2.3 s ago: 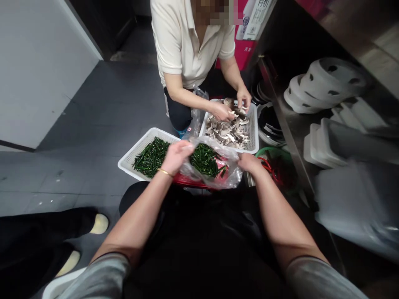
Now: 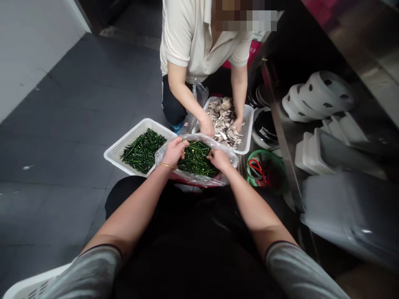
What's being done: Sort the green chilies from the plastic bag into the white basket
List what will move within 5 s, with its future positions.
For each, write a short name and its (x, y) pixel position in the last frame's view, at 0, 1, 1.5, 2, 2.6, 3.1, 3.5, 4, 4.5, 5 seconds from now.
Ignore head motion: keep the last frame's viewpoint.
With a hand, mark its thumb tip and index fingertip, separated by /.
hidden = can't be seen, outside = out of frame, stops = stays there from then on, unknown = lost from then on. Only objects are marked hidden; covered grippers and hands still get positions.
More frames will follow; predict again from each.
handful of green chilies: (183, 148) (183, 156) (179, 145) (184, 159) (185, 147) (184, 152) (185, 146) (186, 154) (179, 149) (185, 149)
left hand: (189, 142)/(188, 145) (193, 150)/(189, 155) (190, 145)/(187, 147) (195, 152)/(190, 154) (196, 145)/(191, 148) (194, 143)/(191, 147) (195, 147)/(188, 151) (197, 144)/(195, 151) (189, 143)/(188, 142) (197, 151)/(193, 152)
right hand: (208, 157)/(209, 157) (206, 159)/(208, 160) (192, 144)/(192, 144) (198, 151)/(198, 150) (197, 154)/(200, 158) (200, 159)/(203, 163) (206, 167)/(208, 166) (198, 158)/(199, 165) (209, 171)/(208, 170) (203, 159)/(206, 161)

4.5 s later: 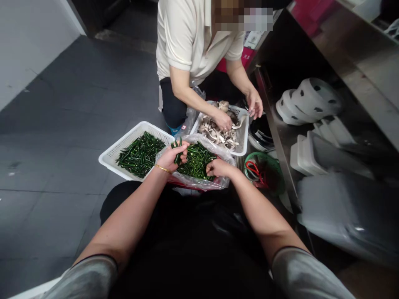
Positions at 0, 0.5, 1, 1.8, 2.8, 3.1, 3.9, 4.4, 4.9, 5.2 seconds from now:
handful of green chilies: (178, 152) (184, 152) (187, 162) (182, 157) (181, 156) (175, 153) (190, 156) (186, 163) (180, 157) (187, 165)
left hand: (188, 146)/(187, 145) (196, 154)/(192, 155) (198, 154)/(193, 158) (196, 152)/(189, 154) (191, 148)/(187, 151) (181, 142)/(182, 144) (196, 159)/(193, 157) (196, 154)/(191, 156) (192, 152)/(189, 150) (197, 154)/(194, 158)
right hand: (207, 174)/(207, 173) (202, 162)/(205, 164) (199, 156)/(199, 162) (204, 163)/(204, 161) (193, 167)/(197, 172) (192, 171)/(197, 170) (195, 170)/(201, 170) (187, 179)/(195, 181) (199, 149)/(202, 150) (205, 159)/(207, 163)

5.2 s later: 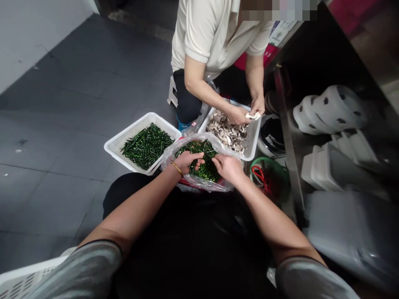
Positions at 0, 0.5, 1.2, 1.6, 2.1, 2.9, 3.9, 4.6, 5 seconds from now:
handful of green chilies: (195, 163) (196, 166) (190, 154) (187, 149) (184, 138) (188, 152) (193, 145) (200, 161) (198, 160)
left hand: (207, 153)/(203, 157) (208, 156)/(203, 157) (200, 150)/(196, 150) (198, 150)/(194, 151) (197, 143)/(192, 140) (199, 151)/(196, 149) (207, 148)/(204, 148) (211, 155)/(207, 153) (210, 157)/(207, 157)
right hand: (214, 159)/(216, 163) (204, 173)/(205, 180) (209, 162)/(210, 163) (207, 152)/(208, 153) (198, 158)/(201, 158) (220, 150)/(219, 155) (217, 173)/(221, 173) (214, 154)/(211, 152) (212, 155)/(211, 158)

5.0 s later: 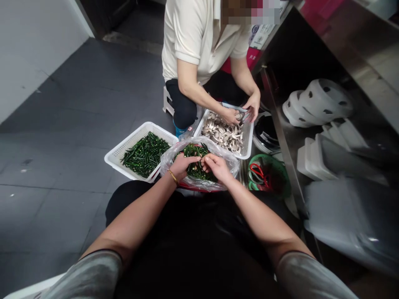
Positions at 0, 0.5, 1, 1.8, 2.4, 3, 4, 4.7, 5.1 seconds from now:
handful of green chilies: (192, 163) (197, 156) (185, 153) (193, 165) (192, 164) (197, 158) (145, 153) hidden hidden
left hand: (203, 159)/(201, 160) (208, 162)/(203, 156) (193, 152)/(193, 148) (205, 163)/(201, 159) (205, 167)/(203, 162) (205, 168)/(204, 162) (132, 136)/(130, 135) (200, 161)/(197, 159) (202, 154)/(198, 155)
right hand: (205, 157)/(205, 160) (209, 154)/(212, 159) (209, 165)/(211, 166) (204, 158)/(204, 160) (205, 161)/(207, 162) (207, 162)/(207, 163) (219, 161)/(219, 165) (205, 156)/(206, 157) (203, 156)/(203, 160)

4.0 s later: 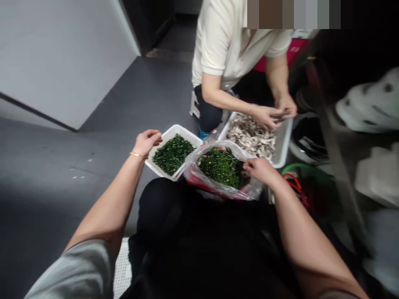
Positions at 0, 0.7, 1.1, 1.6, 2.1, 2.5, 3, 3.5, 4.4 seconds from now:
handful of green chilies: hidden (215, 165) (215, 158) (216, 166) (208, 153) (217, 163) (209, 156) (221, 165) (206, 157)
left hand: (164, 136)/(163, 135) (224, 164)/(221, 161) (227, 157)/(222, 158) (224, 157)/(220, 164) (217, 152)/(215, 154) (227, 161)/(223, 164) (216, 150)/(216, 151) (231, 169)/(228, 169) (216, 150)/(213, 153)
right hand: (246, 166)/(244, 169) (230, 159)/(231, 160) (228, 159)/(228, 163) (214, 178)/(220, 185) (227, 160)/(229, 167) (218, 169)/(221, 174) (232, 161)/(234, 159) (227, 158)/(231, 161) (228, 164)/(229, 166)

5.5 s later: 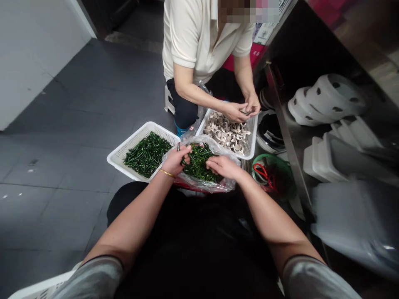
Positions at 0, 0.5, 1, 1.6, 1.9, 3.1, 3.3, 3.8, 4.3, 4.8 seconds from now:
handful of green chilies: (183, 156) (182, 156) (185, 157) (198, 164) (196, 161) (192, 163) (193, 164) (197, 158) (189, 160) (196, 169)
left hand: (193, 148)/(189, 153) (191, 152)/(189, 151) (198, 153)/(193, 155) (211, 166)/(206, 168) (209, 162)/(201, 165) (203, 164)/(199, 163) (206, 160)/(201, 161) (208, 165)/(200, 165) (198, 152)/(197, 154) (210, 164)/(203, 166)
right hand: (205, 165)/(208, 172) (203, 162)/(205, 165) (208, 166)/(207, 161) (206, 160)/(208, 159) (203, 157)/(207, 161) (215, 167)/(219, 169) (206, 161)/(212, 162) (203, 158)/(207, 162) (214, 167)/(216, 165) (210, 155)/(209, 156)

